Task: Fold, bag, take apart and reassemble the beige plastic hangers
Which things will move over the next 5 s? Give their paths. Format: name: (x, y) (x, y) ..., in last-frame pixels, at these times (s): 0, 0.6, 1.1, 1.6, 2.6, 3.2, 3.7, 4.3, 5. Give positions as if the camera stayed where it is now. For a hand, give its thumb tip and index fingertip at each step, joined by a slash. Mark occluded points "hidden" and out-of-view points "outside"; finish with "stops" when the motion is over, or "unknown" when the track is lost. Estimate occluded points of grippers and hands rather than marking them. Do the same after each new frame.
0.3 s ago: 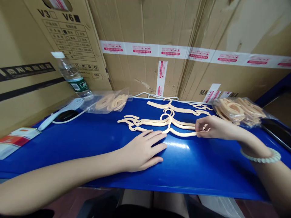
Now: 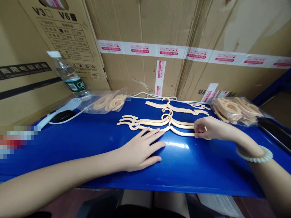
right hand: (196, 135)/(197, 135) (195, 131)/(200, 131) (196, 128)/(199, 126) (209, 129)/(204, 121) (213, 128)/(211, 128) (212, 118)/(213, 119) (208, 108)/(216, 111) (209, 108)/(215, 110) (211, 110)/(214, 111)

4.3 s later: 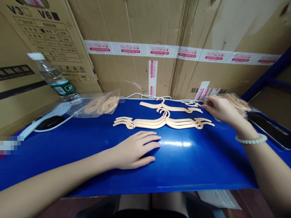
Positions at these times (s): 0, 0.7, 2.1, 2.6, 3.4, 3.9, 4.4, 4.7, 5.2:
beige hanger end piece: (193, 105) (193, 105) (193, 105) (193, 105) (193, 105) (193, 105) (193, 105) (196, 105) (180, 103)

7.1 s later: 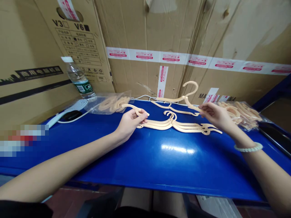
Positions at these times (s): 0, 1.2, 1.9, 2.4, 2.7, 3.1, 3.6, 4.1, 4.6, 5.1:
beige plastic hanger: (185, 98) (176, 118) (176, 115) (176, 109) (176, 106) (179, 102) (171, 132) (173, 128) (174, 126) (174, 125)
beige hanger end piece: (136, 110) (137, 112) (134, 111) (133, 111) (130, 112) (135, 105) (135, 126) (136, 125) (138, 124) (138, 123)
left hand: (150, 115)/(145, 114) (148, 117)/(142, 117) (147, 115)/(139, 116) (147, 115)/(140, 116) (146, 113)/(139, 115) (162, 144)/(164, 142) (163, 161)/(165, 151) (163, 159)/(166, 147) (161, 154)/(165, 143) (161, 154)/(165, 142)
right hand: (199, 112)/(200, 110) (196, 119)/(194, 118) (194, 122)/(193, 120) (194, 121)/(193, 120) (194, 120)/(193, 119) (197, 121)/(193, 117) (196, 138)/(197, 137) (196, 134)/(198, 134) (197, 131)/(200, 130) (196, 131)/(199, 130)

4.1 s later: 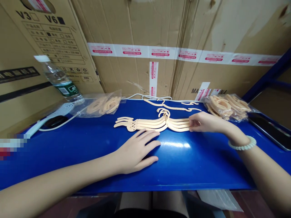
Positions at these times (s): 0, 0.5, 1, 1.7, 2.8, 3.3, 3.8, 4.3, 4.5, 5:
left hand: (157, 158)/(161, 145) (156, 153)/(160, 141) (155, 153)/(160, 140) (156, 153)/(160, 140) (155, 149)/(160, 142) (148, 141)/(156, 143) (152, 143)/(157, 145) (156, 149)/(161, 147) stops
right hand: (190, 129)/(192, 129) (191, 126)/(194, 125) (190, 126)/(192, 124) (184, 128)/(180, 119) (185, 128)/(180, 117) (192, 111)/(190, 108) (201, 105)/(197, 104) (203, 106)/(196, 104) (200, 107)/(192, 102) (201, 107)/(196, 107)

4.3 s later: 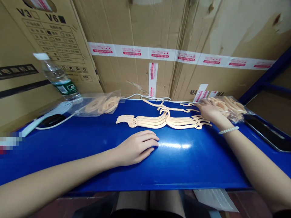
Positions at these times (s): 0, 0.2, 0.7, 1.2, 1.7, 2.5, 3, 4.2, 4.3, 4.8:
beige plastic hanger: (162, 105) (162, 105) (162, 105) (162, 105) (162, 105) (162, 105) (162, 104) (171, 101) (170, 102) (169, 106)
beige hanger end piece: (189, 104) (189, 104) (190, 107) (191, 107) (175, 98) (140, 124) (138, 123) (122, 106) (123, 107) (124, 110)
left hand: (154, 148)/(159, 147) (153, 148)/(159, 147) (153, 148)/(159, 147) (153, 148)/(159, 148) (155, 140)/(159, 131) (152, 124)/(147, 129) (152, 125)/(148, 129) (137, 107)/(133, 109) (137, 108)/(133, 111) (140, 113)/(136, 114)
right hand: (200, 107)/(195, 105) (198, 108)/(191, 103) (199, 108)/(194, 108) (199, 107)/(196, 108) (186, 103)/(185, 103) (183, 110)/(178, 105) (185, 109)/(185, 110) (194, 108)/(195, 108) stops

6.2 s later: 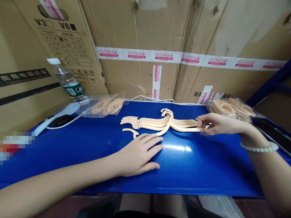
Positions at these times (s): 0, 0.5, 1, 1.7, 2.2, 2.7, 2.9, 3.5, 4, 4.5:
beige plastic hanger: (170, 122) (170, 122) (168, 116) (168, 112) stops
beige plastic hanger: (169, 124) (169, 124) (168, 118) (168, 114) stops
beige plastic hanger: (170, 125) (170, 129) (168, 120) (168, 116) stops
beige plastic hanger: (170, 121) (170, 121) (168, 114) (168, 111) (168, 110) stops
beige plastic hanger: (170, 118) (170, 118) (169, 112) (169, 109) (168, 108) stops
beige hanger end piece: (133, 133) (132, 127) (133, 117) (135, 113) (135, 114) (135, 113) (135, 112) (134, 114) stops
left hand: (160, 168)/(164, 149) (158, 161)/(161, 143) (154, 144)/(157, 130) (150, 133)/(153, 125) (150, 134)/(152, 127) (149, 134)/(151, 123) (147, 133)/(150, 123) (148, 133)/(151, 124) (147, 132)/(151, 127) (147, 132)/(150, 127)
right hand: (199, 132)/(202, 131) (199, 134)/(200, 136) (193, 122)/(193, 124) (191, 117)/(190, 116) (204, 121)/(199, 118) (189, 127)/(182, 119) (185, 125)/(182, 117) (187, 130)/(183, 120) (191, 135)/(185, 125) (192, 137)/(186, 127)

